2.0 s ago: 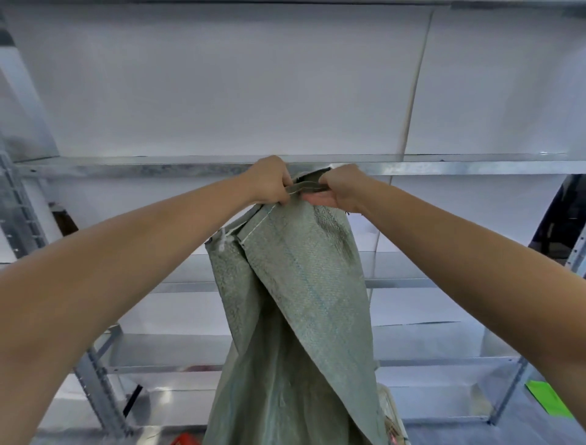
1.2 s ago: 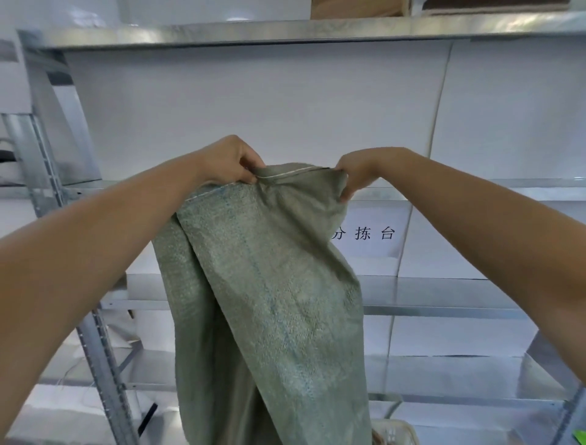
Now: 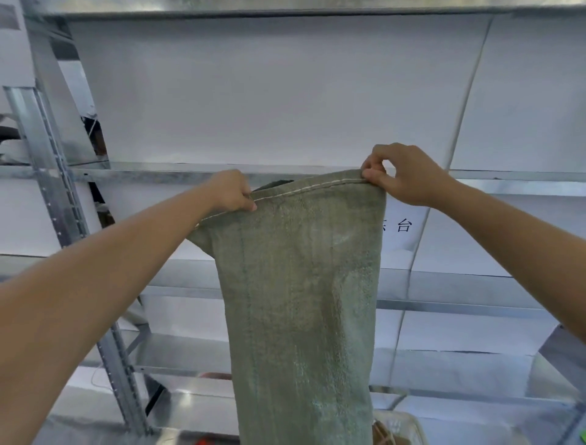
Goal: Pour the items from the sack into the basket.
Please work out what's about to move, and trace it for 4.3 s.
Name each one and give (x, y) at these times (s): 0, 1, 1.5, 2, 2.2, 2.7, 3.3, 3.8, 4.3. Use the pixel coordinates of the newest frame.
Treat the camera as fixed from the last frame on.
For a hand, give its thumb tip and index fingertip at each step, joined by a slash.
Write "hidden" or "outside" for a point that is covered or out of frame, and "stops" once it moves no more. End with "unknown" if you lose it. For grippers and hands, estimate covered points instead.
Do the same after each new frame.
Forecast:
green woven sack: (300, 312) (347, 318) (358, 333) (328, 335) (319, 345) outside hidden hidden hidden
left hand: (256, 207)/(242, 211) (273, 232)/(267, 216) (281, 220)/(280, 221) (245, 212)/(243, 212) (237, 211)/(236, 205) (220, 214)/(209, 196) unknown
right hand: (363, 172)/(382, 176) (416, 172)/(430, 177) (385, 198)/(373, 211) (432, 227)/(429, 230) (440, 232)/(446, 239) (534, 233)/(560, 234) unknown

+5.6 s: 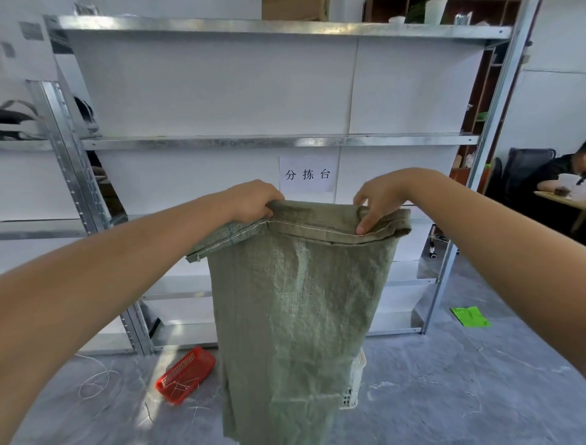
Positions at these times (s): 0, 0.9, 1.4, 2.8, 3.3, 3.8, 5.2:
green woven sack: (293, 312) (288, 302) (287, 308) (282, 305) (279, 294) (297, 298) (289, 298)
left hand: (273, 212)/(273, 212) (258, 196)/(261, 197) (277, 223)/(276, 217) (282, 244)/(280, 223) (271, 215)/(275, 189) (272, 219)/(274, 201) (288, 254)/(288, 220)
right hand: (351, 233)/(352, 207) (308, 237)/(305, 196) (327, 226)/(319, 205) (325, 233)/(320, 214) (322, 242)/(320, 226) (315, 245)/(318, 194) (316, 248)/(313, 221)

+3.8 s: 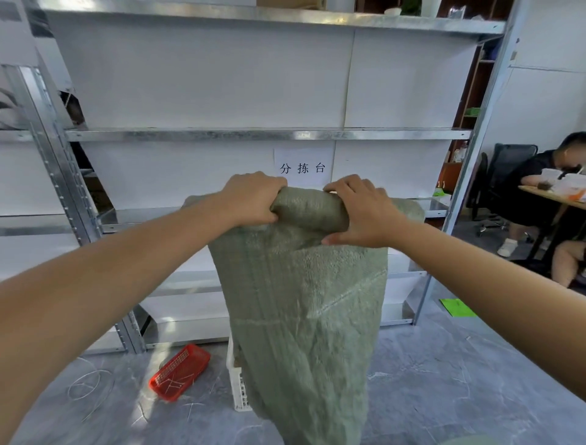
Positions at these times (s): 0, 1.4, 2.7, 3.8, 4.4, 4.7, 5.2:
green woven sack: (307, 294) (297, 293) (289, 279) (303, 264) (302, 239) (307, 233) (296, 242)
left hand: (280, 213)/(281, 194) (297, 248)/(295, 214) (285, 241)/(288, 203) (300, 255)/(299, 200) (291, 235)/(286, 204) (306, 229)/(300, 183) (284, 244)/(275, 211)
right hand: (324, 239)/(326, 187) (323, 243)/(320, 215) (315, 252)/(307, 202) (324, 242)/(331, 218) (334, 255)/(326, 192) (335, 240)/(337, 204) (327, 265)/(319, 191)

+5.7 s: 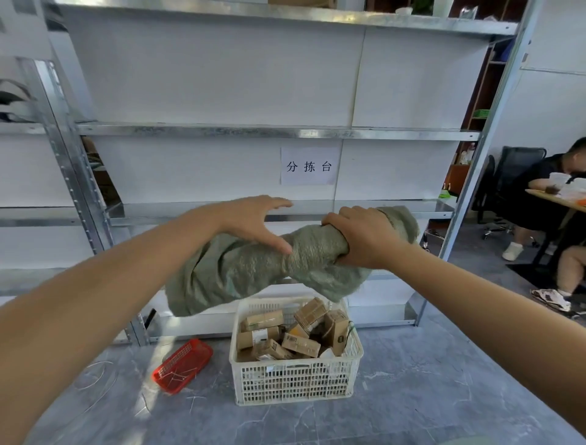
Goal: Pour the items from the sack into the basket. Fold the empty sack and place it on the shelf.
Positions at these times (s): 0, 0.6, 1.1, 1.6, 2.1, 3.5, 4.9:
green woven sack: (293, 257) (299, 256) (304, 233) (303, 258) (305, 257) (377, 258) (435, 187)
left hand: (295, 252)/(295, 202) (273, 263)/(283, 231) (294, 259)/(292, 221) (287, 268)/(294, 232) (265, 281)/(273, 238) (327, 252)/(326, 240) (406, 196)/(403, 191)
right hand: (331, 257)/(323, 223) (322, 271)/(308, 204) (330, 247)/(323, 225) (333, 277)/(316, 224) (348, 264)/(334, 229) (438, 279)/(432, 269) (462, 193)/(463, 188)

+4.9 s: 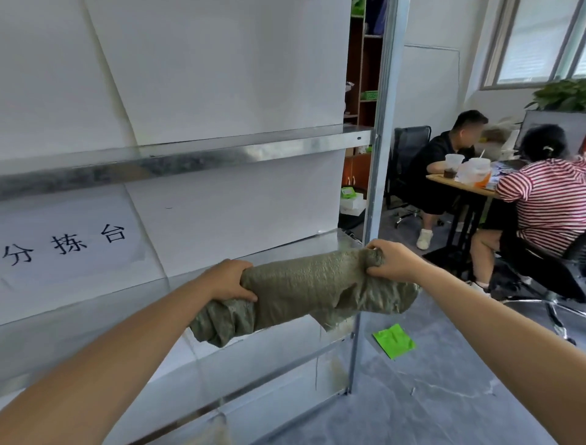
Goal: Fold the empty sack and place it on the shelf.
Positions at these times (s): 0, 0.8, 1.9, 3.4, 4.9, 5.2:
green woven sack: (304, 289) (290, 253) (285, 253) (293, 249) stops
left hand: (258, 299)/(254, 281) (265, 260)/(256, 240) (264, 260)/(243, 243) outside outside outside
right hand: (366, 270)/(364, 252) (329, 230)/(326, 222) (290, 244)/(287, 224) outside outside outside

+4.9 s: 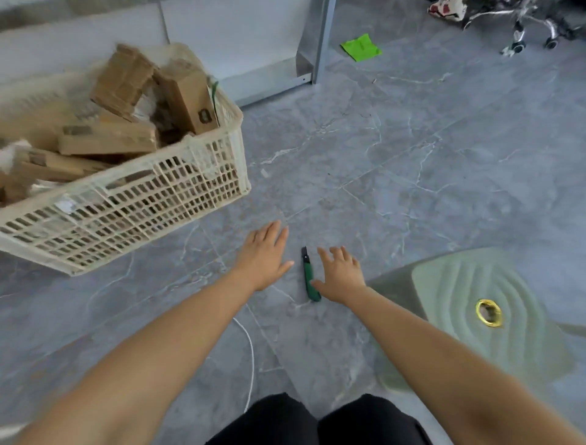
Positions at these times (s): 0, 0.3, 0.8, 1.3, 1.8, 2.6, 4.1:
green utility knife: (309, 275) (307, 273) (301, 255) (246, 61) hidden hidden outside
left hand: (292, 256)/(285, 220) (296, 283)/(290, 257) (282, 275)/(278, 248) (211, 82)/(199, 6) unknown
right hand: (310, 277)/(320, 246) (302, 283)/(312, 264) (309, 272)/(310, 256) (296, 87)/(273, 61) unknown

